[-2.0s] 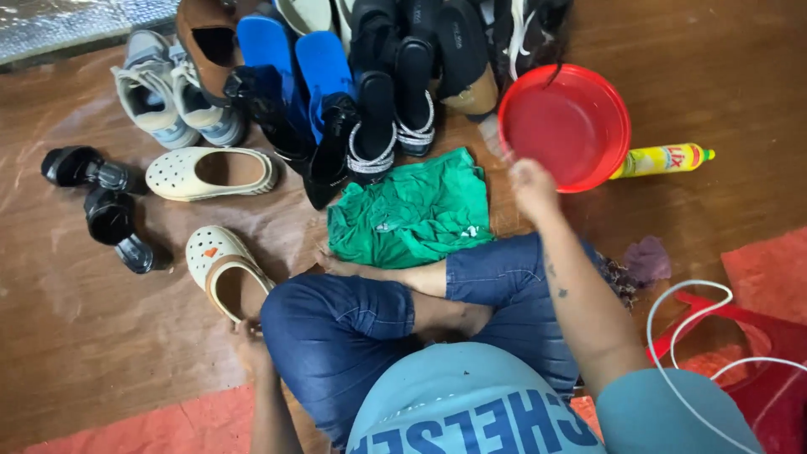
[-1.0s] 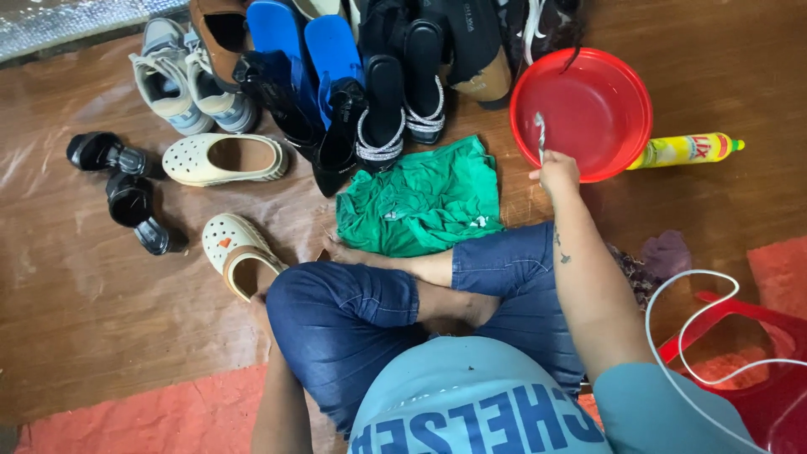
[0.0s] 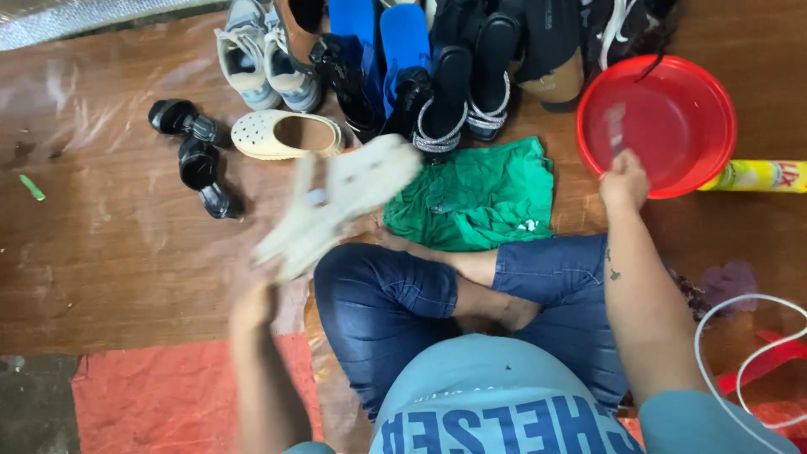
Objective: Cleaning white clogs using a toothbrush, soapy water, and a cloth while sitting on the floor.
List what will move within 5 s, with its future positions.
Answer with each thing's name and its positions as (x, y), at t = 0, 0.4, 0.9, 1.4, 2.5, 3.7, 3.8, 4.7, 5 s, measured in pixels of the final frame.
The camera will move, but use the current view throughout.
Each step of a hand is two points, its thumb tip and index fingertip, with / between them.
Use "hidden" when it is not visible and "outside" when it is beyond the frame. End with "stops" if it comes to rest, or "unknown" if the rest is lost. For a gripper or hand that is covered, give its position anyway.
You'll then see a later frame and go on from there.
white clog with brown strap and orange charm: (338, 202) (433, 207) (430, 200) (430, 205) (432, 201) stops
toothbrush: (617, 134) (592, 153) (456, 204) (444, 207) (491, 190) (466, 203) (440, 229) (456, 211) (461, 201)
left hand: (297, 250)/(278, 222) (414, 217)/(398, 222) (417, 229)/(389, 203) (410, 239)/(386, 213) (413, 236)/(389, 213) (407, 241)/(395, 214) (409, 241)/(397, 213) (405, 242)/(391, 218) (403, 244)/(391, 220)
right hand: (615, 159)/(623, 153) (593, 177)/(594, 174) (476, 229)/(465, 218) (468, 241)/(458, 215) (498, 228)/(489, 214) (482, 240)/(472, 225) (467, 250)/(456, 231) (487, 237)/(473, 215) (491, 230)/(476, 205)

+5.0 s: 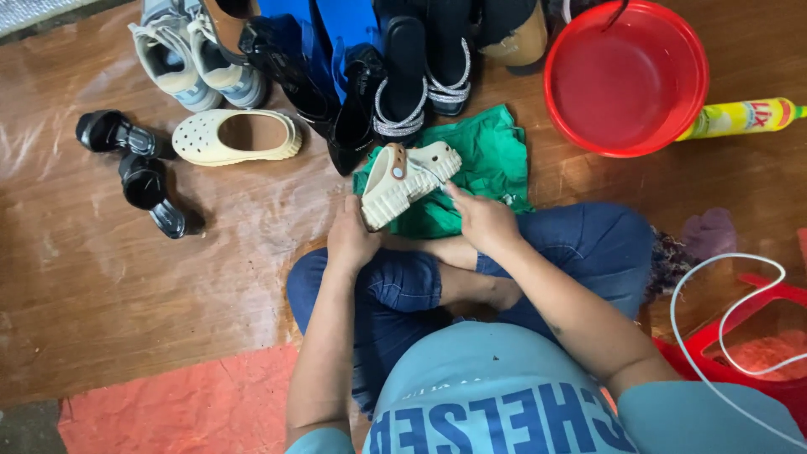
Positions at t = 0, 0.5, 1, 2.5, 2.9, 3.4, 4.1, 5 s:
white clog with brown strap and orange charm: (407, 182) (408, 182) (414, 185) (422, 173) (426, 175) (430, 178) (422, 162) (375, 179)
toothbrush: (434, 178) (436, 191) (436, 201) (578, 109) (576, 115) (582, 102) (580, 89) (436, 169)
left hand: (377, 232)/(361, 208) (399, 221)/(352, 176) (408, 167)/(386, 154) (432, 185)/(415, 182) (441, 196)/(428, 193) (423, 169)/(424, 187) (404, 186)/(397, 185) (413, 205)/(408, 191)
right hand: (468, 206)/(451, 180) (466, 217)/(449, 197) (464, 224)/(448, 206) (583, 133)/(588, 122) (585, 139)/(585, 132) (582, 140)/(582, 126) (576, 140)/(574, 123) (459, 210)/(442, 173)

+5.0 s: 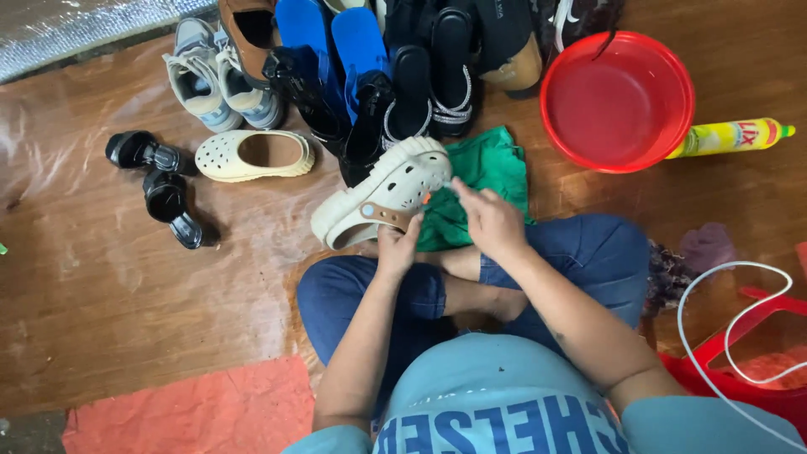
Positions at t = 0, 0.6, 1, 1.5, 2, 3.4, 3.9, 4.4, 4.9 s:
white clog with brown strap and orange charm: (383, 193) (380, 191) (388, 184) (389, 185) (372, 190) (386, 180) (394, 181) (399, 187) (399, 189)
toothbrush: (443, 183) (421, 178) (410, 204) (423, 207) (399, 205) (442, 206) (440, 200) (454, 170) (448, 177)
left hand: (420, 218)/(415, 205) (412, 215)/(410, 206) (383, 207)/(384, 192) (374, 204)/(381, 192) (402, 208)/(398, 209) (339, 202)/(362, 185) (344, 199)/(370, 185) (357, 200)/(373, 192) (368, 198)/(382, 193)
right hand: (464, 222)/(448, 186) (452, 218)/(430, 192) (458, 230)/(431, 195) (459, 211)/(437, 184) (450, 214)/(422, 187) (470, 231)/(451, 210) (469, 227)/(446, 206) (485, 198)/(470, 174) (480, 201)/(463, 180)

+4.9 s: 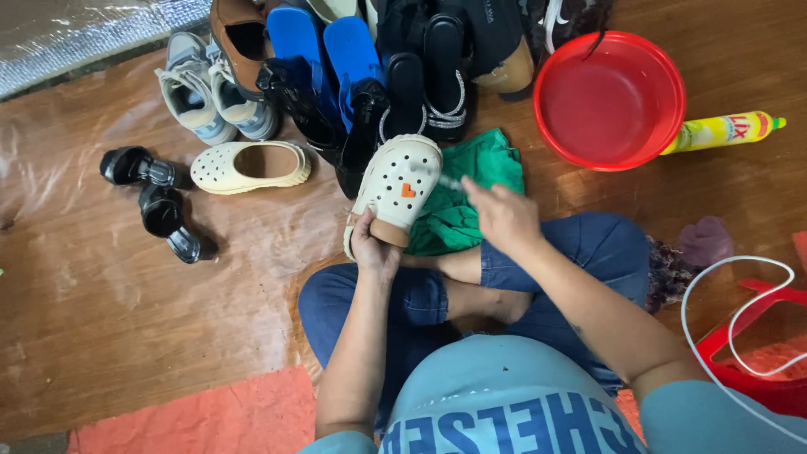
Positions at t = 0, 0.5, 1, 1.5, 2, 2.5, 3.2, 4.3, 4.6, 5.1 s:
white clog with brown strap and orange charm: (393, 193) (380, 189) (377, 195) (382, 193) (395, 212) (376, 196) (376, 204) (400, 207) (403, 213) (403, 215)
toothbrush: (443, 179) (441, 179) (438, 181) (426, 202) (565, 131) (564, 133) (561, 133) (565, 128) (442, 208) (434, 213)
left hand: (363, 203)/(377, 197) (389, 209)/(389, 197) (410, 217)/(407, 209) (414, 222)/(418, 216) (440, 245)/(420, 251) (350, 223)/(315, 207) (329, 212)/(310, 223) (368, 237)/(348, 205) (372, 247)/(353, 209) (373, 250)/(357, 216)
right hand: (475, 202)/(458, 182) (463, 203)/(444, 181) (453, 207)/(439, 184) (455, 216)/(437, 197) (569, 154)/(572, 147) (572, 152)/(575, 148) (571, 154)/(571, 147) (567, 161)/(568, 150) (461, 232)/(456, 214) (456, 234)/(442, 212)

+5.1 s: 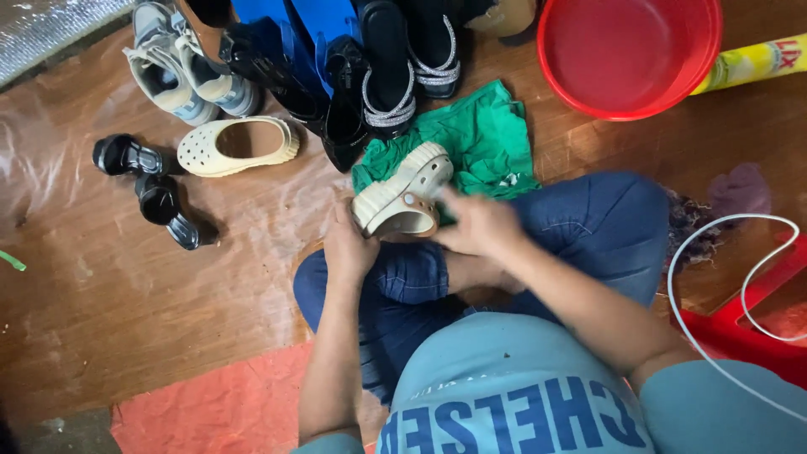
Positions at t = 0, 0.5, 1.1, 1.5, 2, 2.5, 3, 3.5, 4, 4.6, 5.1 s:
white clog with brown strap and orange charm: (402, 194) (401, 193) (402, 191) (402, 193) (402, 194) (401, 193) (400, 189) (397, 189) (401, 187) (428, 164) (433, 177)
toothbrush: (435, 190) (433, 189) (452, 156) (455, 159) (442, 166) (444, 165) (449, 158) (439, 174) (446, 168) (515, 69) (420, 115)
left hand: (374, 234)/(353, 199) (376, 236)/(351, 199) (374, 235)/(351, 202) (369, 233)/(349, 202) (372, 236)/(350, 207) (371, 233)/(350, 205) (370, 228)/(351, 212) (373, 222)/(345, 213) (374, 223)/(348, 210) (384, 210)/(360, 187) (417, 224)/(366, 160)
right hand: (460, 212)/(444, 188) (450, 216)/(439, 202) (462, 207)/(457, 176) (475, 192)/(465, 170) (463, 203)/(451, 175) (466, 198)/(450, 174) (473, 196)/(454, 172) (458, 205)/(449, 177) (464, 192)/(450, 174) (496, 130)/(517, 82) (443, 196)/(446, 135)

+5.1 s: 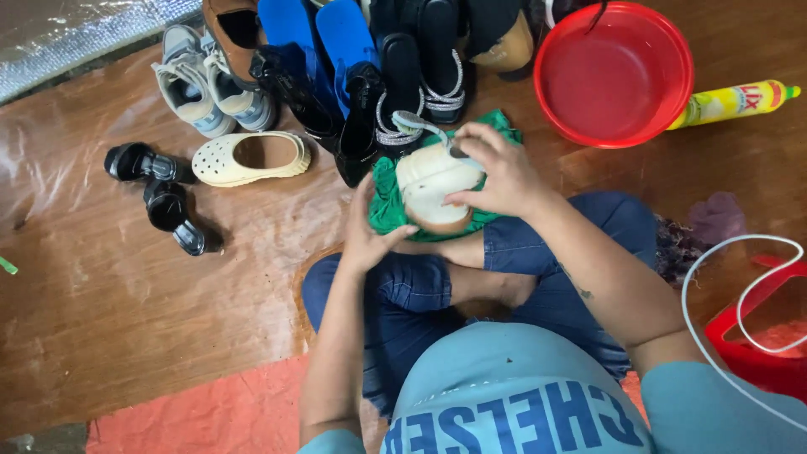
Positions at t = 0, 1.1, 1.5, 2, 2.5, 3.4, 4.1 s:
white clog with brown strap and orange charm: (436, 185) (417, 185) (417, 186) (414, 186) (404, 204) (393, 207) (394, 198)
toothbrush: (427, 129) (442, 202) (432, 193) (442, 185) (421, 213) (416, 214) (412, 218)
left hand: (418, 231)/(373, 168) (425, 213)/(388, 180) (420, 216)/(387, 185) (419, 217)/(385, 186) (403, 245)/(368, 218) (392, 250)/(347, 227) (398, 233)/(342, 210)
right hand: (445, 204)/(450, 148) (469, 220)/(454, 198) (465, 216)/(451, 197) (467, 214)/(458, 200) (451, 240)/(445, 228) (442, 240)/(437, 231) (439, 237)/(448, 247)

